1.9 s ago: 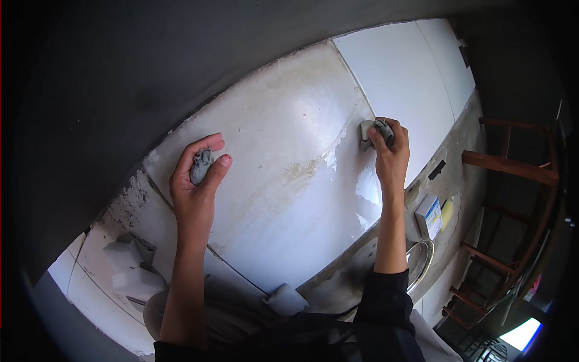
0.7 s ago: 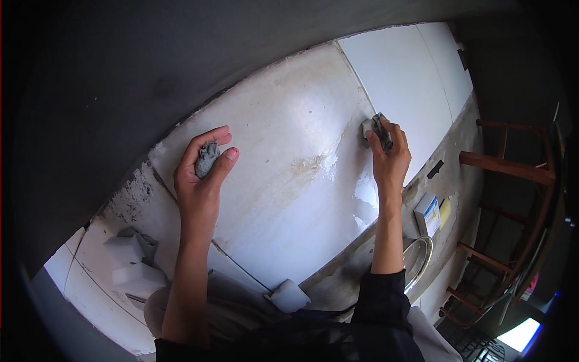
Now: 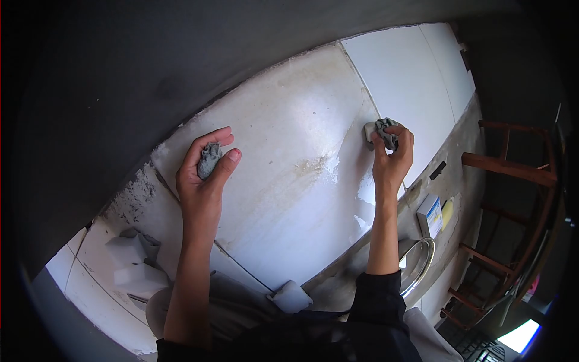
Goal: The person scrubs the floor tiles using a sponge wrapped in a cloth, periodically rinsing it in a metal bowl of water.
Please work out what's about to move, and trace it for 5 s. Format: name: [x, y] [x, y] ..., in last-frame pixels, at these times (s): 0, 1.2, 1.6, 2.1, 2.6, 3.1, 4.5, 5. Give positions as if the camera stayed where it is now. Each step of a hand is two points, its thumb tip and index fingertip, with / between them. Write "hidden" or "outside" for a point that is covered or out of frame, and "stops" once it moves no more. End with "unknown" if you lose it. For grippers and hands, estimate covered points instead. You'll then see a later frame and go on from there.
white sponge wrapped in grey cloth: [382, 134] [379, 135] [377, 116] [369, 122] [373, 126] [359, 149] [380, 103] [375, 92]
right hand: [379, 136]/[386, 132] [374, 137]/[385, 124] [370, 117]/[381, 108] [361, 127]/[374, 118] [367, 128]/[378, 117] [350, 152]/[362, 139] [373, 105]/[384, 95] [369, 95]/[380, 86]

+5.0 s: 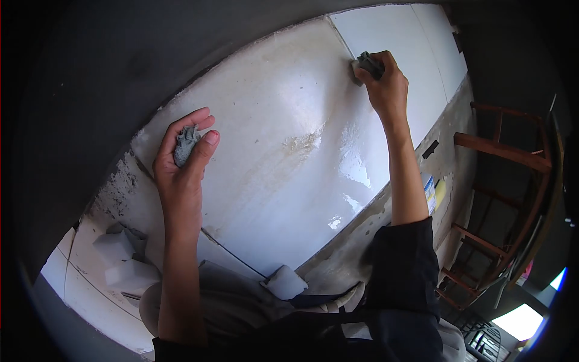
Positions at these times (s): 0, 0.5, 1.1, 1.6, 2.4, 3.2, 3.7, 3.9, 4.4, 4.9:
crumpled grey cloth: [186, 144] [186, 146] [183, 149] [184, 149] [181, 148] [175, 149] [182, 148] stops
white sponge wrapped in grey cloth: [366, 67] [370, 90] [336, 142] [334, 132] [325, 144] [349, 116] [353, 116] [359, 66] [359, 60] [358, 66]
right hand: [360, 69]/[372, 60] [362, 95]/[375, 85] [329, 147]/[341, 133] [327, 137]/[339, 125] [315, 151]/[327, 136] [340, 120]/[355, 111] [344, 119]/[359, 110] [351, 69]/[365, 62] [351, 67]/[363, 60] [349, 74]/[361, 66]

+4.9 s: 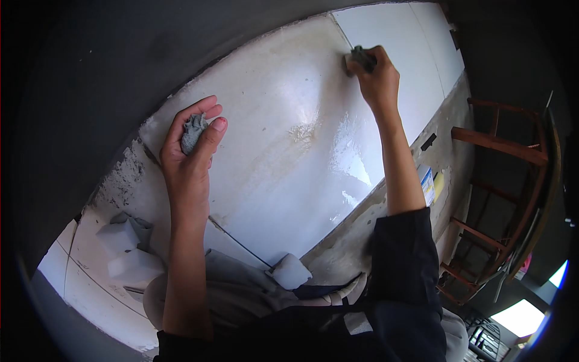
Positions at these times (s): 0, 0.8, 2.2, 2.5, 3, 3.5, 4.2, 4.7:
white sponge wrapped in grey cloth: [359, 60] [355, 74] [363, 59] [366, 89] [360, 70] [347, 89] [319, 178] [309, 194]
left hand: [220, 121]/[212, 104] [223, 118]/[214, 102] [226, 119]/[217, 105] [224, 120]/[216, 104] [225, 120]/[216, 106] [226, 119]/[217, 105] [231, 120]/[220, 103] [236, 119]/[225, 101]
right hand: [351, 67]/[362, 60] [347, 78]/[360, 71] [357, 65]/[367, 59] [360, 95]/[370, 86] [356, 73]/[367, 66] [341, 93]/[354, 85] [313, 187]/[321, 174] [307, 195]/[311, 185]

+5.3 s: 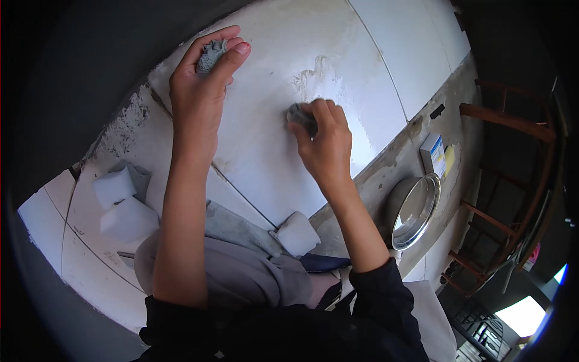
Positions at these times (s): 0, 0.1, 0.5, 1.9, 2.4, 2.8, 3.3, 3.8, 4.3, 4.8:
crumpled grey cloth: [211, 56] [212, 57] [208, 56] [189, 48] [191, 48] [186, 50] [177, 51] hidden hidden hidden
white sponge wrapped in grey cloth: [300, 118] [297, 78] [283, 123] [224, 168] [219, 163] [215, 160] [230, 180] [224, 174] [218, 161] [215, 155]
left hand: [247, 42]/[240, 33] [246, 42]/[239, 31] [247, 39]/[238, 29] [225, 30]/[218, 25] [220, 30]/[215, 26] [215, 29]/[211, 25] [206, 23]/[203, 22] [183, 17]/[187, 14] [167, 21]/[179, 16] [164, 18]/[176, 16]
right hand: [295, 125]/[305, 111] [291, 96]/[301, 82] [279, 132]/[285, 117] [237, 176]/[229, 158] [227, 176]/[215, 157] [224, 180]/[210, 159] [245, 198]/[227, 180] [234, 192]/[223, 177] [223, 184]/[213, 169] [213, 180]/[204, 165]

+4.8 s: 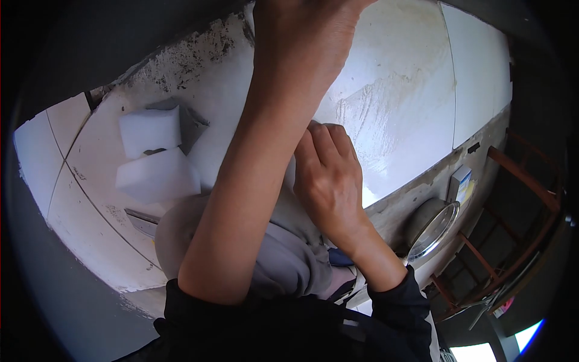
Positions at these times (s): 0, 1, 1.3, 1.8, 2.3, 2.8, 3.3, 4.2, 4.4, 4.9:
white sponge wrapped in grey cloth: [314, 129] [310, 163] [300, 127] [321, 137] [320, 169] [323, 176] [326, 179] [328, 164] [390, 110] [404, 111]
left hand: outside outside outside outside outside outside outside [408, 5]/outside [410, 5]/outside outside
right hand: [301, 156]/[298, 136] [311, 177]/[309, 164] [305, 150]/[301, 132] [332, 157]/[326, 138] [325, 187]/[322, 167] [330, 191]/[326, 174] [333, 189]/[331, 173] [333, 177]/[333, 163] [385, 115]/[395, 105] [396, 112]/[408, 107]

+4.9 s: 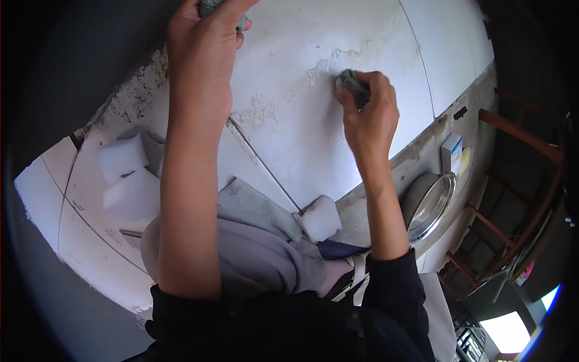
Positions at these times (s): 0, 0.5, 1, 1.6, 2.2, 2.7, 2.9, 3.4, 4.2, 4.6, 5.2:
crumpled grey cloth: [215, 7] outside outside [235, 3] [249, 12] [250, 11] [243, 6] [245, 11] [246, 6] [252, 7] [265, 8]
white sponge wrapped in grey cloth: [352, 86] [336, 92] [340, 101] [332, 132] [349, 67] [365, 54] [354, 112] [355, 90] [358, 61] [356, 58] [457, 140]
left hand: outside outside outside outside [289, 4]/outside [293, 2]/outside outside outside outside outside [313, 5]/outside
right hand: [344, 89]/[355, 80] [331, 99]/[338, 86] [344, 102]/[351, 86] [329, 139]/[336, 125] [346, 82]/[354, 69] [358, 66]/[370, 58] [350, 113]/[360, 102] [351, 97]/[361, 85] [353, 69]/[364, 57] [352, 64]/[362, 54] [471, 145]/[466, 131]

